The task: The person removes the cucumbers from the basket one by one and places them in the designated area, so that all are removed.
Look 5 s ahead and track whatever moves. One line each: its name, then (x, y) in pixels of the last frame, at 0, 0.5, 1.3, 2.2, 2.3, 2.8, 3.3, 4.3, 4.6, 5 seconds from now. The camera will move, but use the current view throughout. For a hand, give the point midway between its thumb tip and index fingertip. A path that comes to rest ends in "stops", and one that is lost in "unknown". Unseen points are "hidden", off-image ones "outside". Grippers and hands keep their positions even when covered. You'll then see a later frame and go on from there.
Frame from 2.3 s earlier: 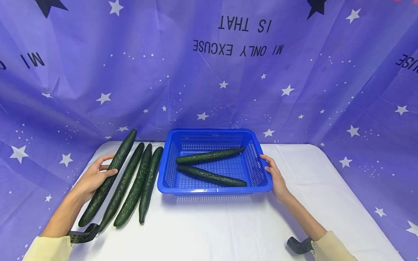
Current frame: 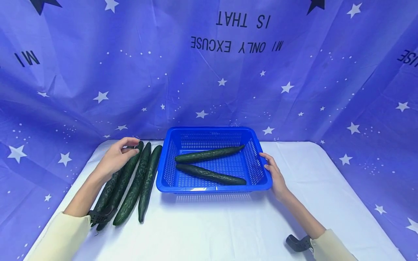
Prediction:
dark green cucumber: (210, 175) (210, 175) (210, 175) (210, 175) (210, 175) (212, 175) (213, 165) (179, 145) (159, 148) (130, 158)
left hand: (138, 146) (177, 144) (207, 142) (213, 172) (212, 173) (211, 175) (215, 165) (180, 143) (160, 145) (130, 152)

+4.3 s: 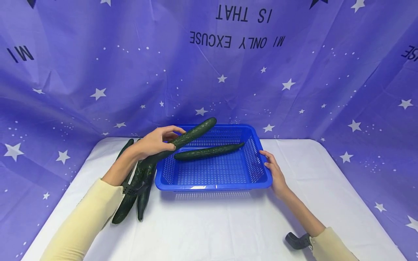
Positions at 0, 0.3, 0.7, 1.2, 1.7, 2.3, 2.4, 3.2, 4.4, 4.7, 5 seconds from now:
dark green cucumber: (178, 144) (157, 146) (128, 157) (99, 171) (96, 181) (97, 183) stops
left hand: (179, 141) (159, 143) (129, 150) (102, 162) (101, 172) (100, 175) (100, 175) (101, 176) (105, 155) (129, 142) (151, 133)

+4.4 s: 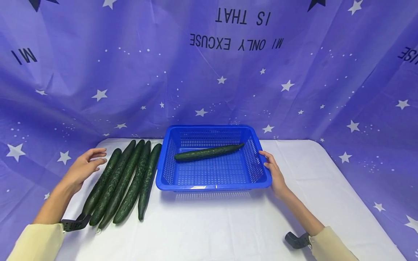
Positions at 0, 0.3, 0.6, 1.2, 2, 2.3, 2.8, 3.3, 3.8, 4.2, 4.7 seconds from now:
dark green cucumber: (209, 153) (209, 153) (209, 153) (209, 153) (209, 153) (209, 153) (209, 153) (210, 152) (210, 152) (210, 151) (210, 141)
left hand: (106, 155) (130, 142) (152, 133) (195, 128) (215, 141) (217, 144) (213, 148) (211, 151) (210, 152) (211, 151) (211, 141)

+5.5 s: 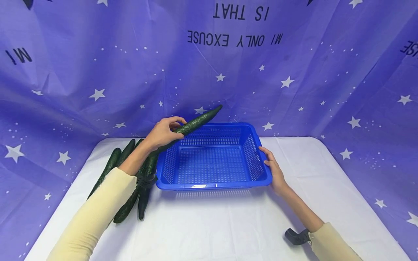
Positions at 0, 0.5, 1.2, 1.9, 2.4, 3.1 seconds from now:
dark green cucumber: (180, 132) (160, 141) (121, 154) (94, 168) (90, 178) (91, 183)
left hand: (184, 130) (160, 140) (121, 147) (97, 157) (93, 166) (94, 172)

